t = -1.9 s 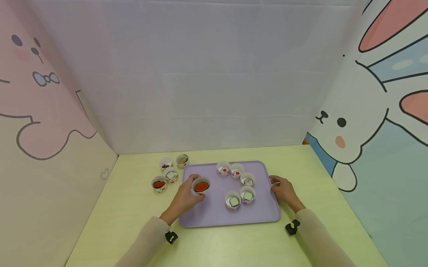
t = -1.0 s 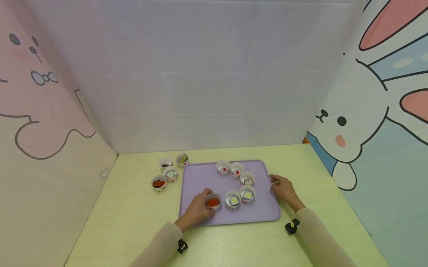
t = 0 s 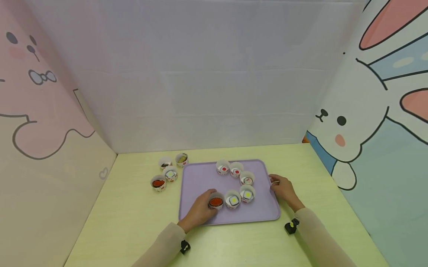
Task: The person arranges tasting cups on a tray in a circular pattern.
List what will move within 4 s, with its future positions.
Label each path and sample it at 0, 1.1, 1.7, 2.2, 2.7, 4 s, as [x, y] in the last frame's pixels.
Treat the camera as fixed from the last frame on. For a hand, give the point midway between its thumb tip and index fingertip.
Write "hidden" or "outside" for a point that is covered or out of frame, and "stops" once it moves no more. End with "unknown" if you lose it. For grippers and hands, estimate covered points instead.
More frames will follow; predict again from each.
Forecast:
left hand: [215, 200] [221, 205] [219, 203] [212, 195] [210, 195] [189, 182]

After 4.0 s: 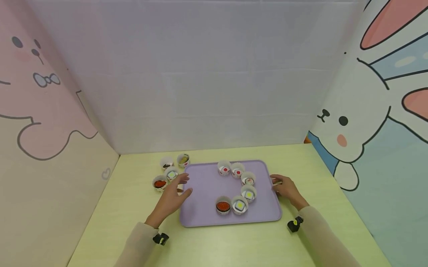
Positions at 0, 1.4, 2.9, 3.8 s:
left hand: [190, 182] [156, 179] [159, 185] [160, 181]

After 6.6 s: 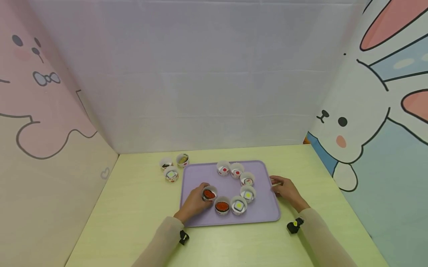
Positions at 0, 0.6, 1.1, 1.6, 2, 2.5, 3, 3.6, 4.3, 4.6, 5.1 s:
left hand: [210, 195] [211, 198] [210, 197] [204, 195] [200, 187] [187, 175] [174, 168] [165, 168] [169, 174] stops

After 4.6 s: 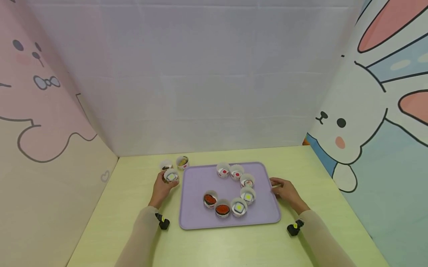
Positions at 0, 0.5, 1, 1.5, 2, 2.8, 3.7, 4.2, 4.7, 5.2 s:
tasting cup with pale green sushi roll: [171, 177] [171, 176] [170, 176] [168, 177] [164, 178] [176, 174] [195, 177] [200, 181] [202, 184] [204, 184]
left hand: [170, 176] [172, 176] [170, 177] [168, 177] [164, 177] [177, 173] [196, 177] [200, 181] stops

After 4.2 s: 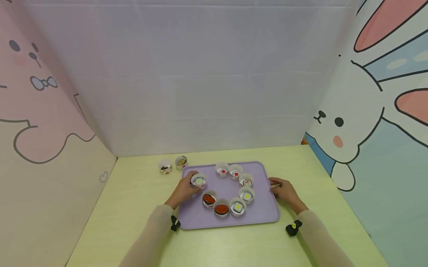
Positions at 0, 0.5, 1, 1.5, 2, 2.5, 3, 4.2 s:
tasting cup with pale green sushi roll: [199, 181] [201, 184] [203, 184] [207, 183] [207, 184] [206, 184] [206, 185] [204, 188]

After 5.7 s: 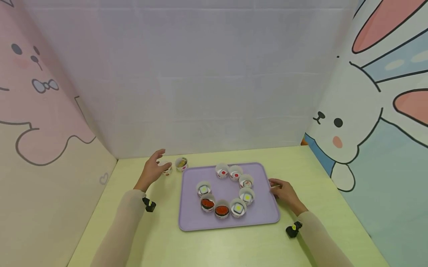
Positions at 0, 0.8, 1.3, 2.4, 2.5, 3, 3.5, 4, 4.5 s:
tasting cup with dark-topped sushi: [166, 169] [166, 169] [164, 168] [161, 171] [161, 171] [167, 169] [180, 165] [193, 164] [206, 169]
left hand: [167, 156] [161, 164] [163, 168] [161, 171] [162, 171] [169, 169] [181, 164] [195, 164] [207, 170]

